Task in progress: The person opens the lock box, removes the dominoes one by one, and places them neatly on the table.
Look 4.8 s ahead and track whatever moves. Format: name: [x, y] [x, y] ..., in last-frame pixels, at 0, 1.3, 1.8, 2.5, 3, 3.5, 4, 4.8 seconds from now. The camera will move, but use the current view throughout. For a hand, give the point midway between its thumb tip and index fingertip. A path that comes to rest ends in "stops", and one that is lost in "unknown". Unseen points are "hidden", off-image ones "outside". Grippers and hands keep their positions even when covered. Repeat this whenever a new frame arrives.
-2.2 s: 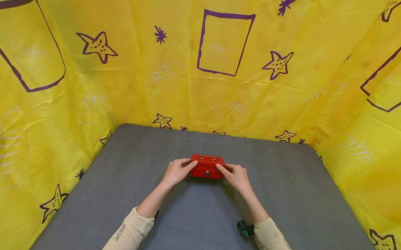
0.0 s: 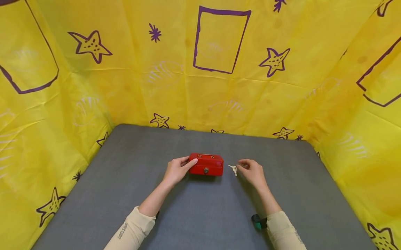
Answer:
small silver keys on a ring: [234, 169] [234, 168] [234, 169] [234, 169] [234, 167] [233, 166] [229, 166] [215, 171]
right hand: [237, 165] [234, 169] [234, 170] [234, 171] [234, 169] [233, 167] [230, 167] [215, 175]

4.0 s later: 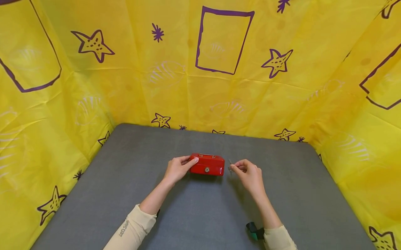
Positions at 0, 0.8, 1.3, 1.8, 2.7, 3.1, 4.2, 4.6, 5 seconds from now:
small silver keys on a ring: [231, 167] [216, 172] [210, 175] [208, 175] [206, 173] [207, 173] [207, 170] stops
right hand: [231, 168] [216, 176] [211, 178] [209, 178] [205, 173] stops

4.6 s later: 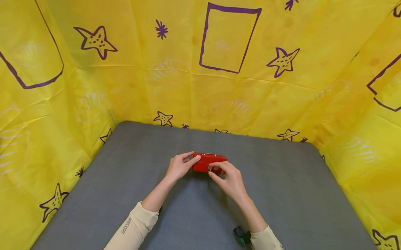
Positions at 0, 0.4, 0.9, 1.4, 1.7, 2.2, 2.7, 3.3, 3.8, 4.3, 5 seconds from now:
right hand: [208, 172] [207, 172] [208, 170] [216, 164] [217, 164] [216, 164] [208, 169] [216, 160] [215, 160] [212, 163] [208, 169]

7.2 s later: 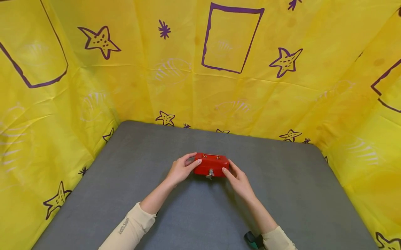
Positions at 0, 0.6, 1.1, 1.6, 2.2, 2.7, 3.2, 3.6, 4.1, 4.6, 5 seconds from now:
red metal lock box: [211, 165] [211, 169] [210, 172] [210, 175] stops
small silver keys on a ring: [211, 174] [210, 181] [210, 187] [209, 193] stops
left hand: [197, 158] [196, 165] [195, 171] [195, 177] stops
right hand: [224, 165] [223, 170] [223, 174] [222, 179] [222, 179] [222, 178] [219, 176] stops

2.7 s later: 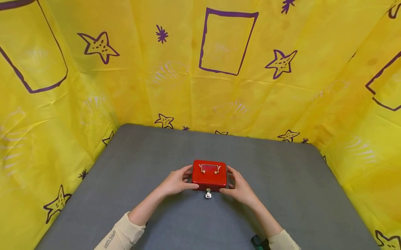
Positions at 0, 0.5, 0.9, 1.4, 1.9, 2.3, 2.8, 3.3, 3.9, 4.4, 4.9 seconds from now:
right hand: [221, 179] [218, 176] [216, 177] [216, 177] [216, 177] [216, 177] [217, 174] [218, 168] [220, 159] [221, 153] [223, 152]

